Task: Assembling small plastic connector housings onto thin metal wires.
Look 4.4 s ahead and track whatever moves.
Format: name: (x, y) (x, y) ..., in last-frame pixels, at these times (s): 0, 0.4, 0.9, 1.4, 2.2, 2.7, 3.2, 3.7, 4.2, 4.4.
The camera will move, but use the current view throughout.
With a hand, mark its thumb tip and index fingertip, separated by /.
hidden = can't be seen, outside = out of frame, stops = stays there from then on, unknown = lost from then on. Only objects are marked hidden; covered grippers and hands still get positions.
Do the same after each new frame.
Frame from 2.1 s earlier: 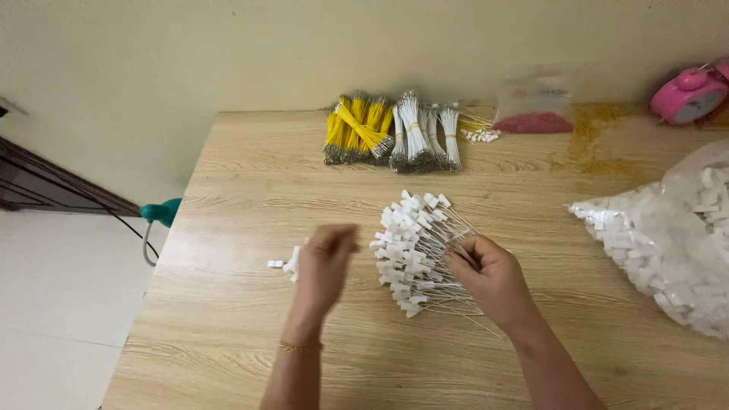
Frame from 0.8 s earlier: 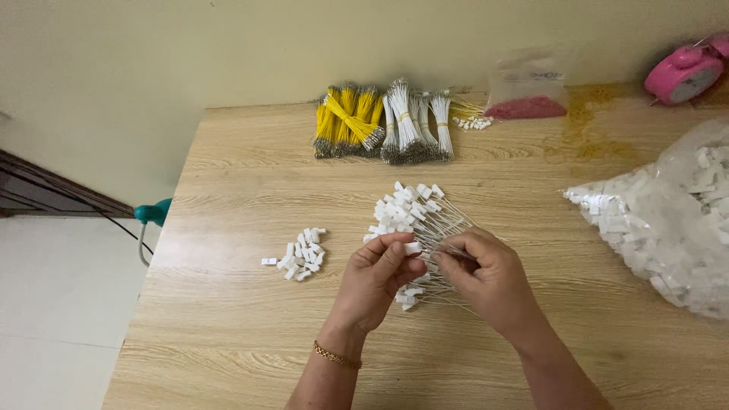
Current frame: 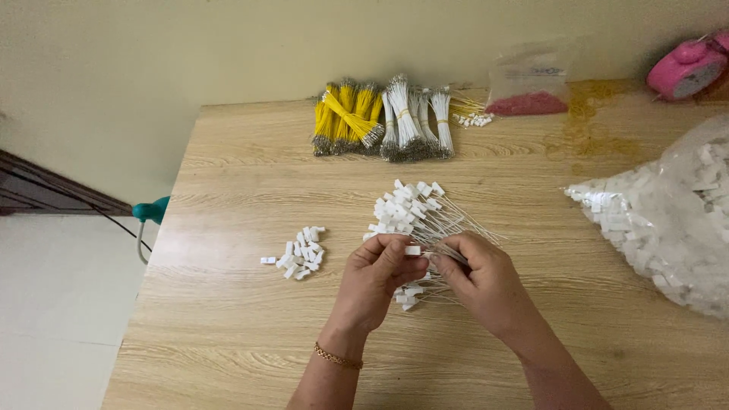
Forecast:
small bunch of thin wires: (452, 255) (447, 258) (445, 253) (443, 259) (468, 237) (449, 248) (459, 256) (452, 261) (455, 256) (448, 262)
left hand: (397, 241)/(407, 244) (402, 245)/(410, 247) (397, 242)/(406, 244) (404, 245)/(412, 248) (321, 230)/(318, 226) (405, 248)/(410, 240) (401, 246)/(413, 241) (397, 245)/(415, 248) (385, 243)/(408, 254) (384, 241)/(408, 256)
right hand: (436, 260)/(438, 250) (434, 264)/(436, 250) (433, 261)/(437, 248) (430, 264)/(434, 252) (462, 242)/(459, 225) (439, 255)/(433, 257) (440, 259)/(435, 258) (436, 265)/(435, 263) (441, 265)/(441, 258) (436, 271)/(437, 265)

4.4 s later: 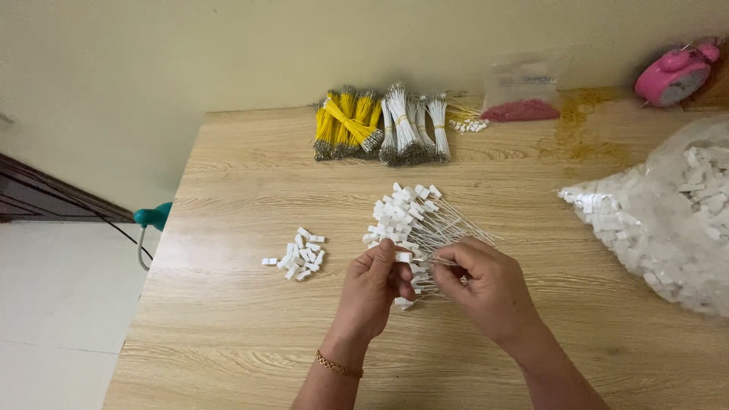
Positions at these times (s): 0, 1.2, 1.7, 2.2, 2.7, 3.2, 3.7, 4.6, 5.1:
small bunch of thin wires: (447, 262) (439, 262) (456, 240) (461, 246) (454, 257) (454, 260) (453, 259) (445, 255) (457, 241)
white plastic connector housing: hidden hidden hidden hidden (416, 253) (419, 256) (419, 259) (416, 257) (437, 235)
left hand: (383, 241)/(407, 256) (398, 242)/(412, 257) (320, 243)/(315, 240) (396, 247)/(401, 243) (406, 255)/(412, 244) (407, 256)/(416, 250) (408, 257)/(414, 251) (338, 231)/(317, 222) (319, 219)/(319, 211)
right hand: (434, 270)/(436, 265) (427, 265)/(432, 257) (454, 251)/(452, 231) (449, 252)/(443, 249) (444, 265)/(446, 254) (443, 269)/(445, 255) (442, 266)/(445, 260) (435, 258)/(433, 250) (447, 250)/(443, 233)

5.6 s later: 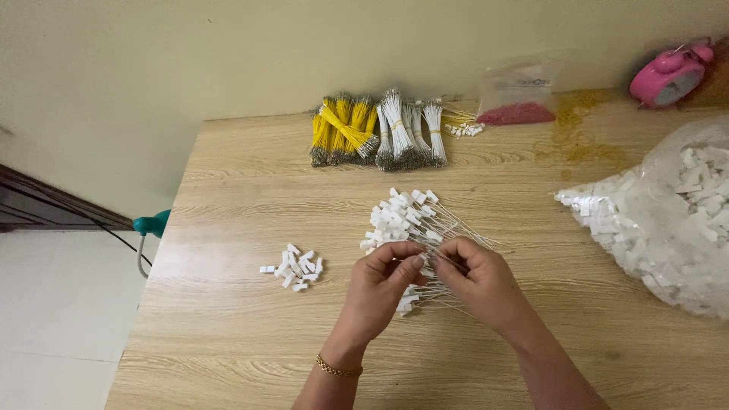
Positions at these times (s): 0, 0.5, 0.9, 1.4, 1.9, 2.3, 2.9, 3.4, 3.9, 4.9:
small bunch of thin wires: (450, 261) (453, 255) (453, 260) (442, 269) (444, 270) (436, 266) (445, 257) (443, 265) stops
left hand: (417, 261)/(422, 253) (416, 259)/(420, 260) (407, 260)/(413, 258) (409, 262)/(411, 259) (412, 263)/(413, 262) (383, 255)/(378, 244) (324, 262)/(320, 261) (408, 261)/(411, 255) (409, 259)/(415, 261) (398, 252)/(413, 247)
right hand: (437, 263)/(437, 262) (439, 263)/(434, 260) (440, 269)/(440, 262) (429, 276)/(433, 266) (434, 277)/(435, 271) (426, 272)/(425, 269) (439, 261)/(437, 261) (431, 269)/(428, 266) stops

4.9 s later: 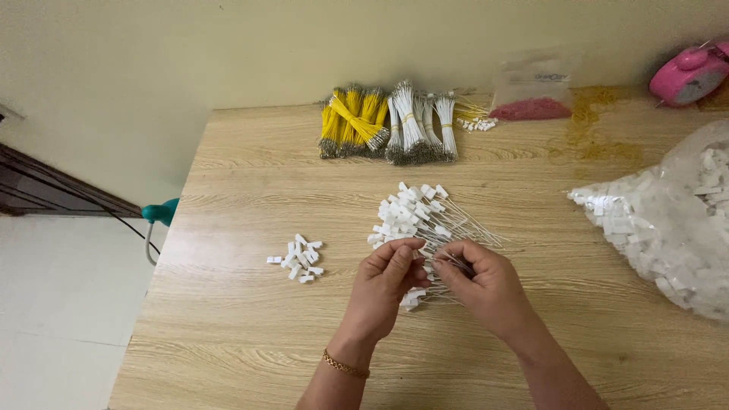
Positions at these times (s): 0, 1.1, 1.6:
left hand: (405, 247)/(420, 243) (412, 256)/(418, 256) (420, 262)/(424, 262)

